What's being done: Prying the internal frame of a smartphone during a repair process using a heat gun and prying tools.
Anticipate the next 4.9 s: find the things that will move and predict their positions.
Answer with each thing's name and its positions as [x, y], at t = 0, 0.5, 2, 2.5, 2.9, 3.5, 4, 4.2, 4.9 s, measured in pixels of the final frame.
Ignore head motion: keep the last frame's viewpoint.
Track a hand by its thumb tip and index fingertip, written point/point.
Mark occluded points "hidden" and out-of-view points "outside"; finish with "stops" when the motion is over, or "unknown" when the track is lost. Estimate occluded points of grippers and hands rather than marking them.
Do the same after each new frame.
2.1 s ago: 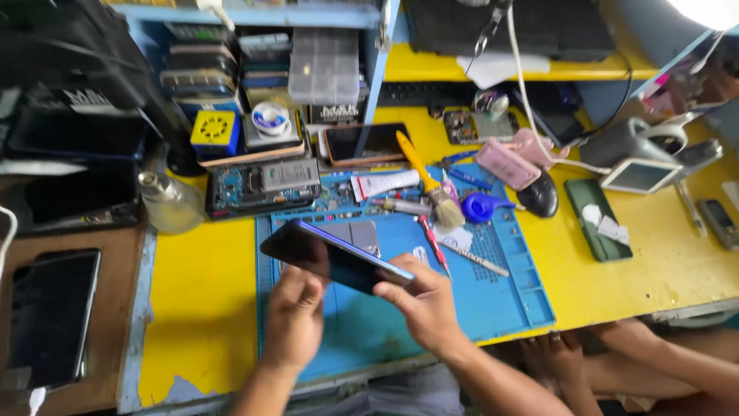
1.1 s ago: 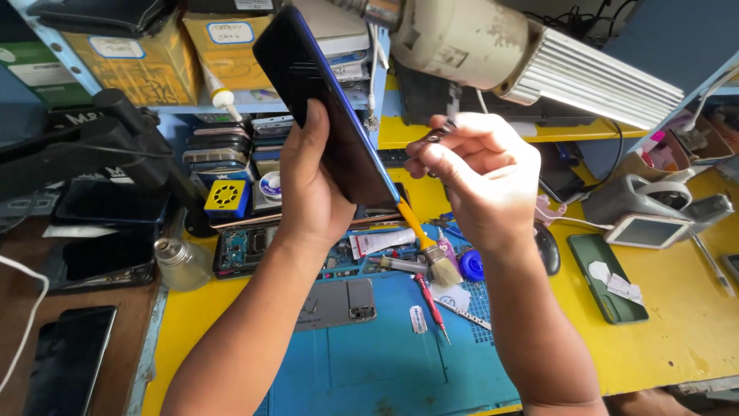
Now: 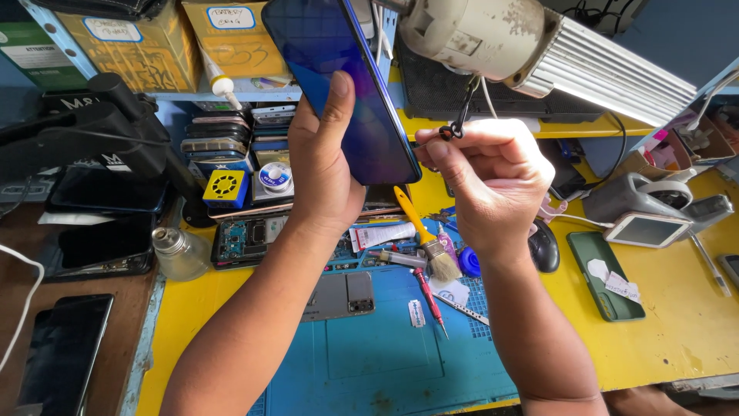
smartphone body with black screen: [343, 87] [360, 107] [297, 249] [271, 243] [279, 253] [290, 263] [298, 268] [301, 270] [335, 287]
blue phone frame with metal plate: [379, 84] [402, 106] [321, 248] [298, 241] [303, 252] [318, 264] [326, 268] [328, 268] [356, 295]
left hand: [341, 80]/[352, 63] [351, 81]/[346, 54] [300, 248]/[294, 240] [283, 232]/[278, 229] [297, 244]/[292, 240] [306, 256]/[302, 249] [316, 260]/[313, 255] [318, 260]/[316, 260] [354, 288]/[347, 286]
right hand: [433, 147]/[455, 142] [433, 139]/[456, 142] [331, 295]/[334, 295] [336, 295]/[334, 291] [326, 301]/[323, 294] [329, 302]/[323, 294] [333, 299]/[331, 302] [335, 295]/[334, 302] [362, 280]/[361, 241]

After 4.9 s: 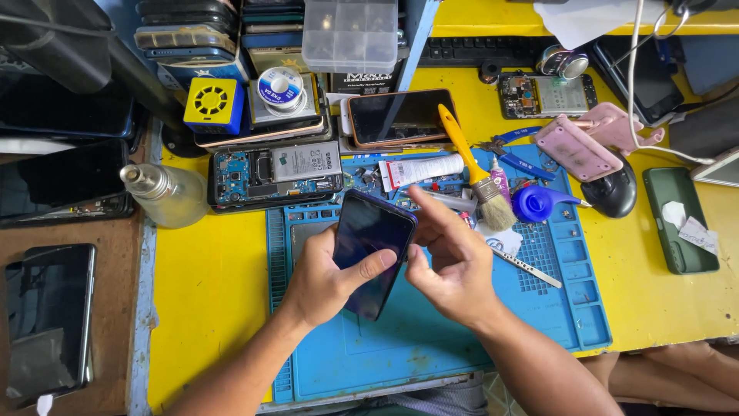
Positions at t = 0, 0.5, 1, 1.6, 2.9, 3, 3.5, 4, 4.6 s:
smartphone body with black screen: [372, 248] [369, 243] [374, 262] [390, 287] [388, 295] [386, 291] [369, 278] [399, 294] [405, 301]
blue phone frame with metal plate: [398, 260] [387, 220] [395, 250] [416, 279] [416, 291] [413, 288] [392, 274] [425, 290] [428, 296]
left hand: [396, 251]/[383, 244] [394, 272]/[357, 228] [390, 286]/[360, 238] [397, 318]/[375, 262] [399, 325]/[369, 274] [394, 323]/[366, 270] [389, 309]/[357, 257] [410, 318]/[403, 250] [416, 312]/[397, 273]
right hand: [408, 241]/[409, 191] [418, 241]/[410, 225] [425, 274]/[420, 262] [436, 304]/[415, 268] [437, 318]/[411, 283] [432, 319]/[412, 280] [492, 305]/[481, 295] [442, 324]/[427, 279] [447, 314]/[428, 280]

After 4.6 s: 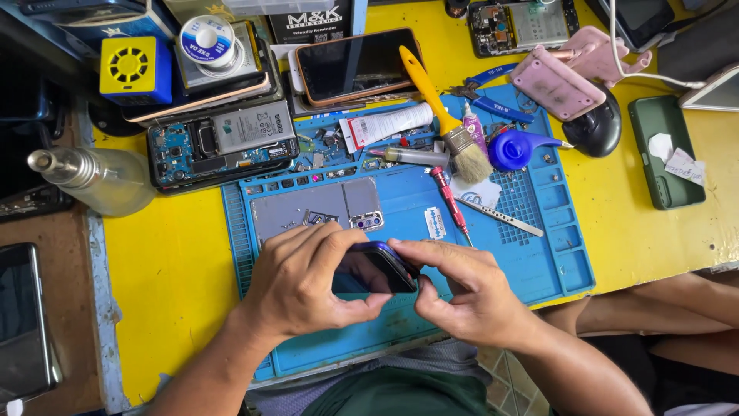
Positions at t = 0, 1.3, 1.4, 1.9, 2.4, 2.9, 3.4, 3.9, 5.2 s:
smartphone body with black screen: [374, 269] [344, 299] [345, 299] [347, 302] [359, 311] [369, 319] [377, 327] [375, 337] [305, 277]
blue phone frame with metal plate: [398, 261] [344, 296] [345, 296] [347, 299] [359, 309] [369, 316] [377, 324] [375, 337] [309, 275]
left hand: [387, 280]/[362, 240] [330, 313]/[326, 295] [330, 312]/[328, 295] [336, 313]/[330, 300] [355, 322]/[348, 307] [371, 331]/[362, 314] [385, 339]/[373, 321] [386, 342]/[385, 321] [303, 338]/[207, 210]
right hand: [421, 278]/[397, 245] [420, 305]/[400, 287] [422, 304]/[401, 289] [425, 305]/[409, 291] [427, 311]/[415, 300] [411, 313]/[414, 302] [396, 323]/[400, 311] [385, 337]/[383, 329] [364, 353]/[339, 281]

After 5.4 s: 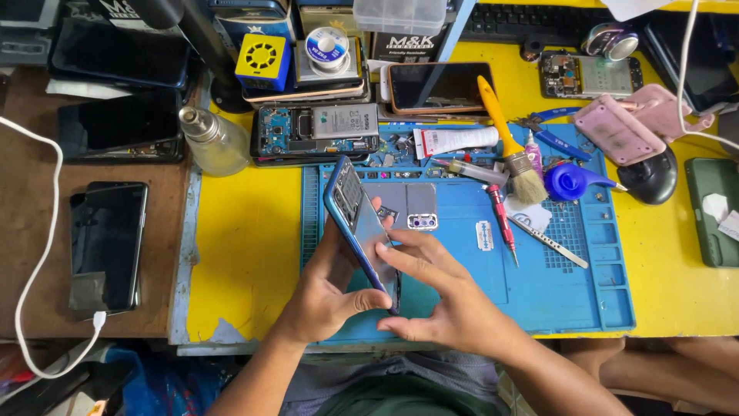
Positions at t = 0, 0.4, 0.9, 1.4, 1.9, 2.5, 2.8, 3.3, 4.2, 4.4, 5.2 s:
smartphone body with black screen: [360, 235] [368, 241] [367, 239] [357, 232] [365, 241] [375, 252] [391, 230] [406, 233] [420, 238] [423, 239] [429, 259]
blue phone frame with metal plate: [365, 235] [372, 241] [371, 239] [360, 232] [368, 241] [378, 253] [397, 230] [424, 198] [451, 221] [459, 226] [435, 236]
left hand: [384, 301]/[358, 200] [389, 314]/[372, 212] [389, 309]/[374, 213] [368, 289]/[360, 201] [361, 295]/[368, 207] [372, 306]/[383, 218] [401, 289]/[377, 205] [409, 268]/[405, 220] [379, 257]/[433, 237] [392, 250]/[439, 239] [397, 261]/[454, 262]
right hand: [384, 324]/[380, 250] [396, 334]/[385, 258] [398, 327]/[383, 257] [399, 313]/[390, 257] [414, 305]/[413, 295] [410, 322]/[413, 305] [437, 272]/[438, 237] [446, 234]/[453, 204] [478, 258]/[470, 237] [480, 262]/[472, 243] [492, 271]/[471, 236]

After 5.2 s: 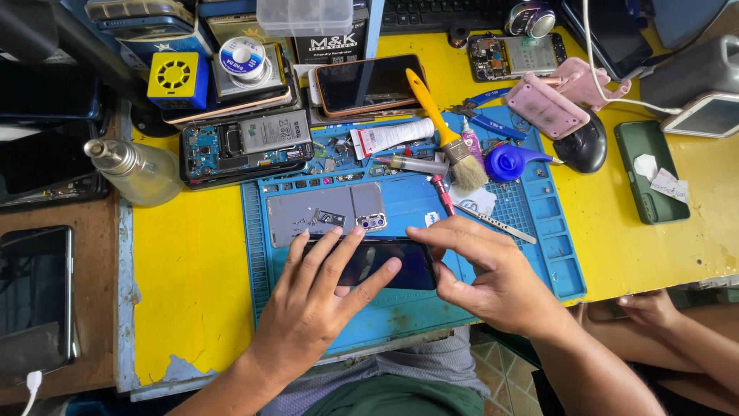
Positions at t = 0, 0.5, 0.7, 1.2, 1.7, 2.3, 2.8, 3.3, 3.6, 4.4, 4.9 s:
smartphone body with black screen: [372, 263] [380, 267] [380, 265] [383, 268] [383, 274] [383, 272] [360, 281] [352, 279] [335, 276] [185, 270] [264, 265]
blue phone frame with metal plate: [375, 239] [386, 244] [391, 247] [396, 251] [402, 260] [428, 271] [401, 278] [388, 277] [381, 278] [370, 257] [337, 209]
left hand: [344, 269]/[396, 263] [347, 270]/[395, 254] [358, 274]/[385, 245] [363, 270]/[392, 246] [374, 279]/[398, 254] [344, 284]/[365, 235] [346, 310]/[347, 241] [345, 319]/[342, 240] [331, 334]/[335, 245] [142, 306]/[198, 240] [212, 295]/[277, 246]
right hand: [435, 267]/[408, 235] [445, 260]/[425, 250] [452, 261]/[433, 257] [455, 263]/[438, 255] [455, 276]/[445, 274] [431, 326]/[415, 233] [399, 326]/[377, 237] [381, 322]/[358, 226] [402, 322]/[375, 215] [421, 293]/[407, 220] [342, 244]/[329, 180]

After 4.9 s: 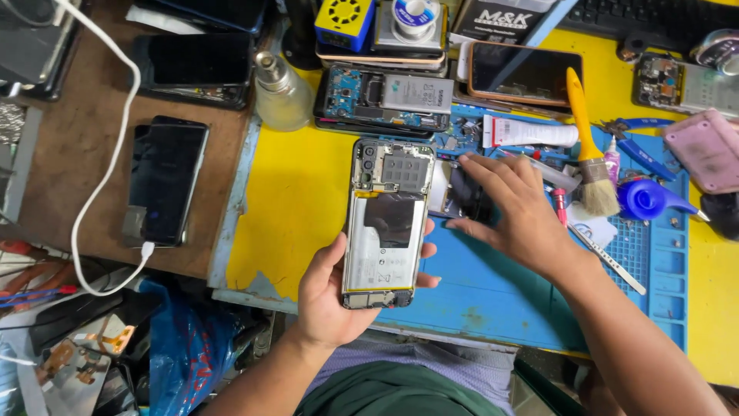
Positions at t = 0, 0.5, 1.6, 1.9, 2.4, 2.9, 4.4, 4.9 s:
smartphone body with black screen: [387, 223] [447, 250] [443, 259] [441, 266] [437, 272] [467, 288] stops
blue phone frame with metal plate: [450, 192] [413, 184] stops
red precision screwdriver: [560, 208] hidden [612, 283] [596, 279] [552, 285] [529, 275] [519, 282] [515, 269]
left hand: [341, 234]/[406, 209] [396, 254]/[457, 238] [406, 275]/[406, 253] [396, 289]/[383, 220] [392, 309]/[387, 239] [389, 313]/[386, 237] [484, 278]/[473, 270] [491, 280]/[472, 281]
right hand: [449, 228]/[463, 160] [526, 208]/[526, 194] [578, 283]/[609, 271] [566, 283]/[643, 256] [521, 302]/[588, 275] [520, 298]/[554, 278] [479, 313]/[504, 288] [538, 295]/[519, 280]

